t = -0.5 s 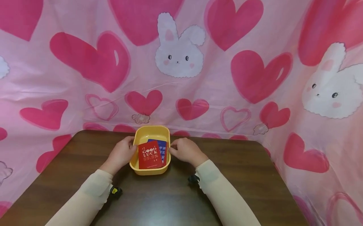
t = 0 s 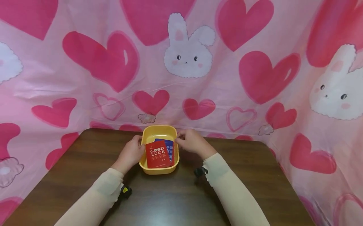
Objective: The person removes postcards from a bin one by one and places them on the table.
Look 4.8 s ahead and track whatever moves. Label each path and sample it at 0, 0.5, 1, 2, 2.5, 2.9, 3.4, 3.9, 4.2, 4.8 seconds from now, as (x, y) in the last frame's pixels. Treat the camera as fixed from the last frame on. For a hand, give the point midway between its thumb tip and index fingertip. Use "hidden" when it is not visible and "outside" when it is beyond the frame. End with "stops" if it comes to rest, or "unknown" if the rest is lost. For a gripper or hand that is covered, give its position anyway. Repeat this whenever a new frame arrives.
red GOOD LUCK postcard: (158, 154) (158, 155) (157, 156) (165, 139) (184, 138) (187, 146) (185, 150) (184, 152) (184, 152) (184, 146)
right hand: (174, 143) (158, 145) (157, 152) (168, 128) (190, 129) (191, 137) (189, 144) (188, 145) (188, 147) (183, 137)

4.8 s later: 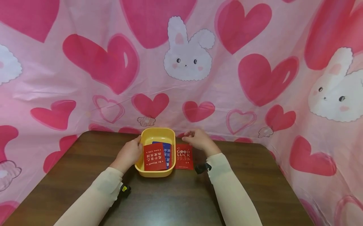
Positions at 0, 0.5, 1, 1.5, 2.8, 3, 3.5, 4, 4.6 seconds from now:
red Be Myself postcard: (155, 157) (155, 157) (155, 157) (155, 157) (171, 141) (182, 141) (194, 144) (187, 153) (186, 155)
right hand: (183, 139) (154, 140) (150, 148) (153, 152) (171, 132) (182, 131) (195, 136) (189, 145) (188, 148)

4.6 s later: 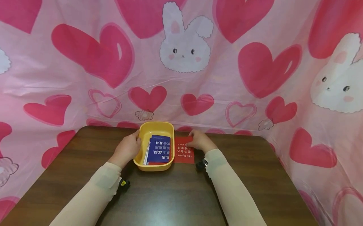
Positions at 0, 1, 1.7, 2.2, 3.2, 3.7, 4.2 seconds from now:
red Be Myself postcard: (184, 150) (183, 151) (172, 157) stops
blue postcard with rows of white characters: (159, 149) (159, 149) (159, 149) (158, 149) (154, 147) (160, 135) (188, 134)
right hand: (187, 142) (186, 140) (167, 132) (149, 135) (153, 138) (161, 123) (190, 121)

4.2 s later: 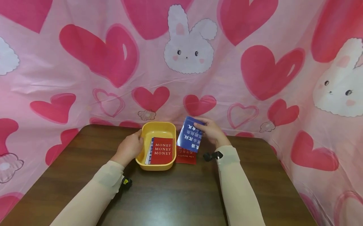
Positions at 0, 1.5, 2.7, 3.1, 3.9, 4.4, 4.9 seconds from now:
blue postcard with rows of white characters: (191, 134) (189, 152) (182, 152) stops
red MONEY postcard: (162, 151) (162, 151) (162, 151) (162, 151) (160, 150) (158, 146) (155, 135)
right hand: (193, 122) (186, 142) (184, 131) (164, 124) (155, 143) (158, 140) (161, 126)

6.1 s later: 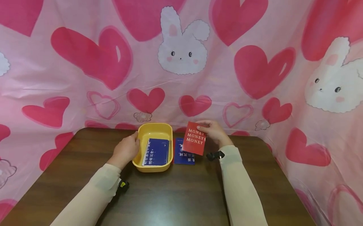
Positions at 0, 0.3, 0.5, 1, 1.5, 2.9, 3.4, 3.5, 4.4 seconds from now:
red MONEY postcard: (195, 139) (192, 143) (189, 147) (186, 151) (185, 151) (173, 157) stops
blue postcard with text along one edge: (157, 152) (157, 152) (157, 152) (157, 152) (157, 152) (157, 152) (145, 154) (146, 154) (146, 149)
right hand: (196, 126) (192, 131) (190, 135) (187, 140) (186, 142) (155, 134) (152, 145) (153, 146) (151, 137)

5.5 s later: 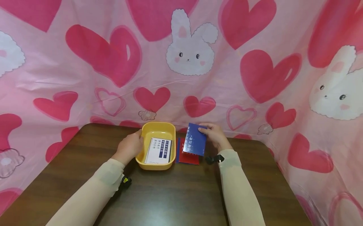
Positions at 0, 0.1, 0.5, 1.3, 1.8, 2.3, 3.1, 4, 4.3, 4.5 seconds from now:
blue postcard with text along one edge: (195, 139) (196, 143) (194, 148) (190, 151) (189, 152) (184, 149) stops
right hand: (198, 127) (198, 130) (195, 137) (192, 141) (194, 141) (188, 135) (151, 130) (156, 146) (156, 144) (154, 138)

